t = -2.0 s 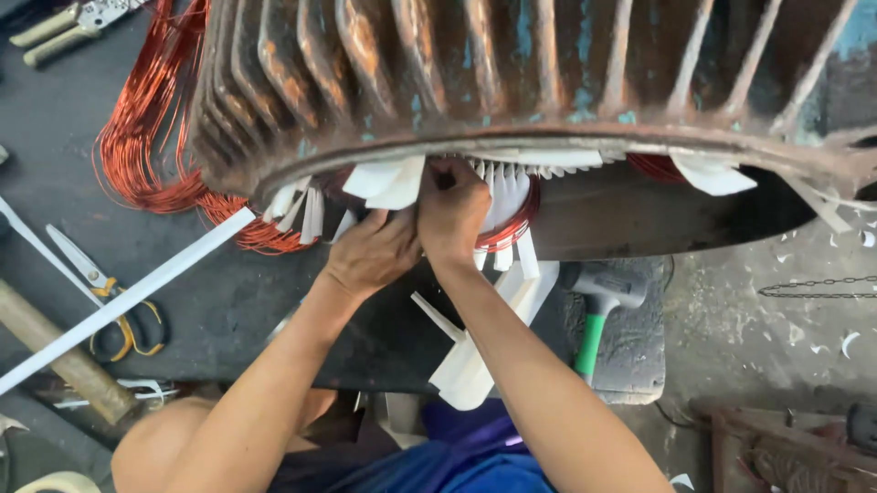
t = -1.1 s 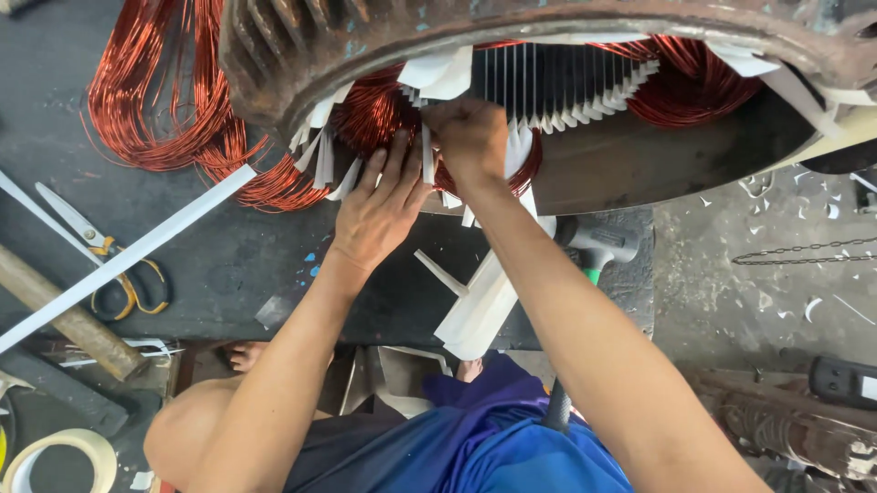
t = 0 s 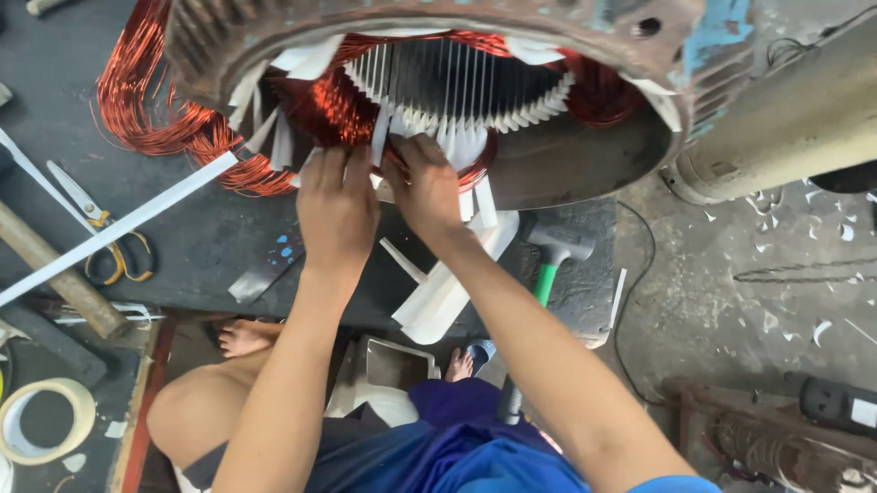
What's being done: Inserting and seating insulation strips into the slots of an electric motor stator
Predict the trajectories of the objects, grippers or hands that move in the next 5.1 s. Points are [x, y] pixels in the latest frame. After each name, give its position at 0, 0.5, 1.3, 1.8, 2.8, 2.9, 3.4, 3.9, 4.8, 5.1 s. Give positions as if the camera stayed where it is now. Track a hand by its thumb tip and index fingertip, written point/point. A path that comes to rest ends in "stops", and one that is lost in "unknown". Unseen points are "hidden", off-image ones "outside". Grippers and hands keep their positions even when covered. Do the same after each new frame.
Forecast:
left hand: [364, 162]/[365, 145] [393, 108]/[386, 120] [395, 113]/[392, 121] [399, 112]/[399, 97] [398, 105]/[397, 105] [399, 115]/[397, 106] [396, 107]/[390, 108] [398, 112]/[392, 105] [394, 106]/[387, 105] [394, 124]/[391, 117]
right hand: [386, 158]/[392, 140] [399, 167]/[399, 150] [403, 174]/[404, 159] [409, 175]/[410, 160] [411, 163]/[414, 157] [415, 161]/[413, 156] [412, 191]/[401, 155] [412, 162]/[415, 158] stops

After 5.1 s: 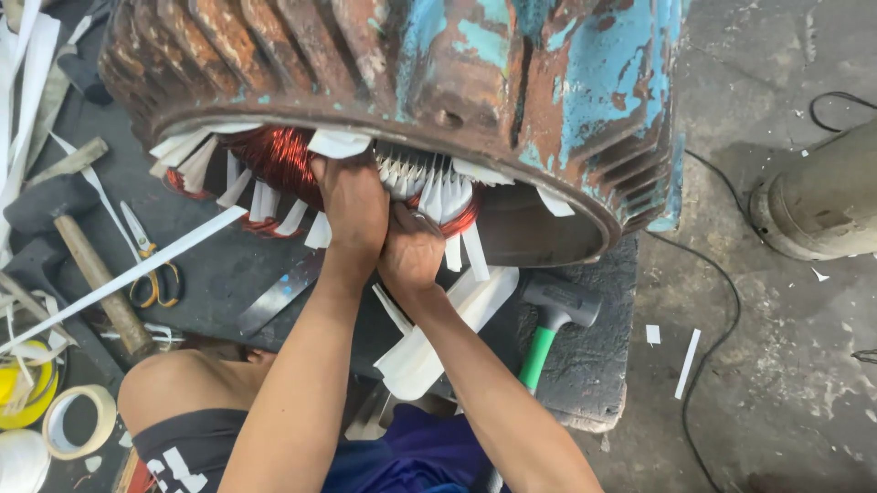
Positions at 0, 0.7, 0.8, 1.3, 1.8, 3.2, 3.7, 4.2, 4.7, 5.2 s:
left hand: [376, 181]/[371, 175] [378, 170]/[368, 170] [376, 173]/[368, 173] [373, 225]/[382, 204] [362, 221]/[361, 196] [366, 214]/[367, 194] stops
right hand: [380, 216]/[382, 214] [381, 221]/[385, 191] [384, 219]/[387, 191] [391, 238]/[389, 221] [369, 233]/[375, 216] [386, 222]/[390, 226] [376, 223]/[387, 228] stops

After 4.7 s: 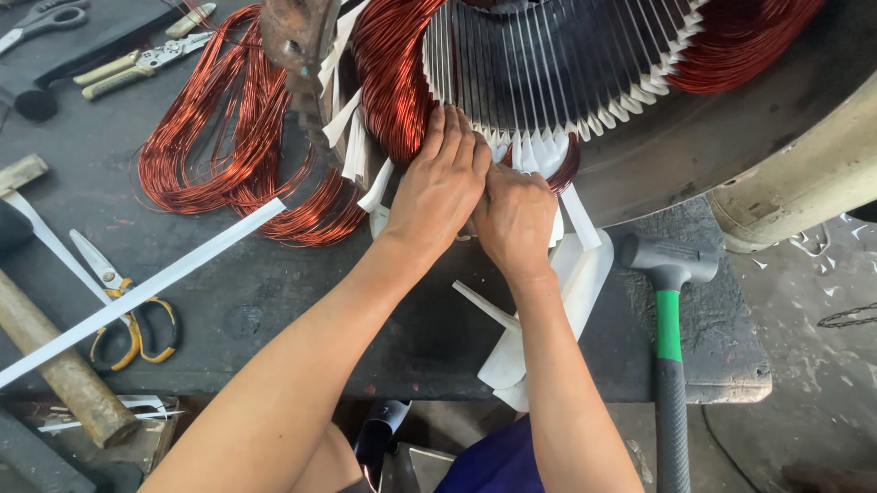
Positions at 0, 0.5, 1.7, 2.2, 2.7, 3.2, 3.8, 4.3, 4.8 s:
right hand: [473, 179]/[485, 191] [473, 177]/[485, 195] [477, 183]/[484, 183] [475, 185]/[481, 178] [476, 182]/[483, 181] [480, 181]/[485, 193] [486, 189]/[489, 200] [486, 193]/[493, 198] [484, 184]/[489, 198]

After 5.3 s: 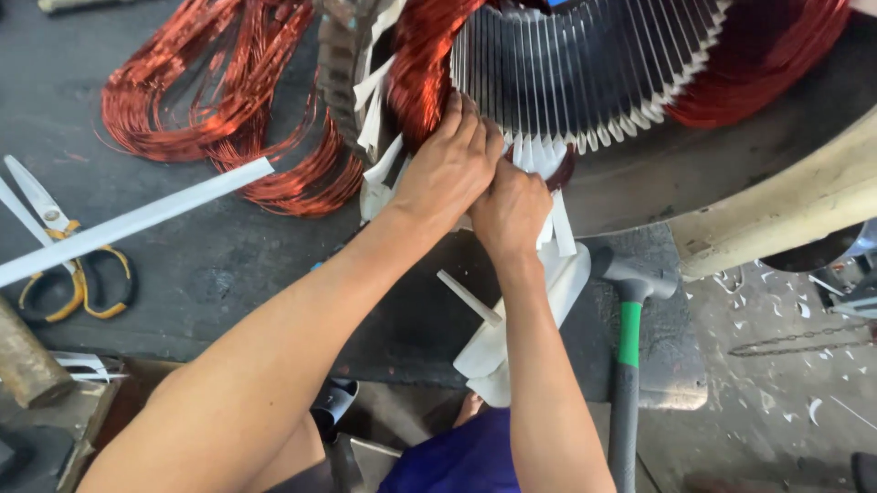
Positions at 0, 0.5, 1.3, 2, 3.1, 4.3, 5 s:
left hand: [483, 149]/[485, 119] [479, 150]/[484, 120] [483, 147]/[479, 131] stops
right hand: [485, 173]/[488, 185] [483, 189]/[480, 188] [480, 186]/[487, 198] stops

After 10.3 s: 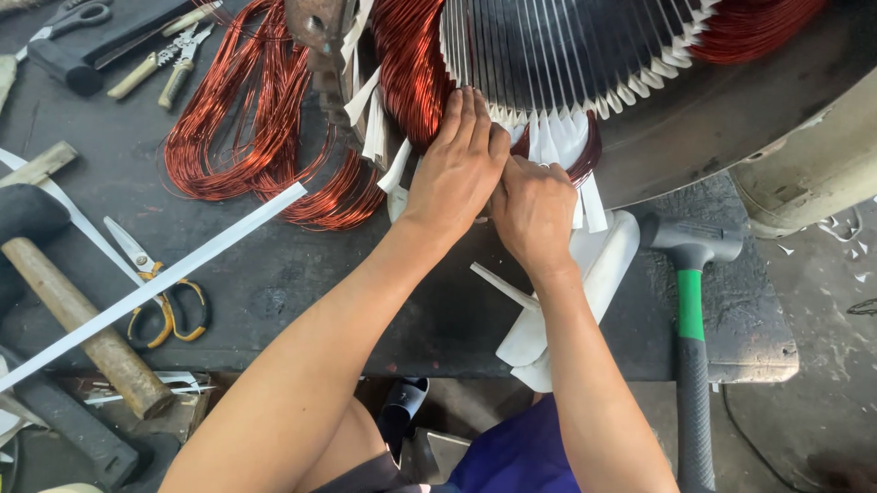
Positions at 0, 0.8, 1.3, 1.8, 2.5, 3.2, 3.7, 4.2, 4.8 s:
left hand: [489, 142]/[484, 137] [491, 141]/[484, 137] [489, 139]/[484, 137] [485, 143]/[484, 139] [485, 139]/[492, 113] [487, 144]/[503, 109] [477, 146]/[489, 110] [477, 145]/[494, 106] [484, 146]/[495, 116]
right hand: [501, 175]/[506, 187] [501, 174]/[505, 187] [505, 176]/[508, 190] [502, 174]/[507, 188] [496, 173]/[500, 187] [495, 176]/[498, 192] [500, 161]/[500, 170] [493, 156]/[498, 168] [494, 165]/[495, 177]

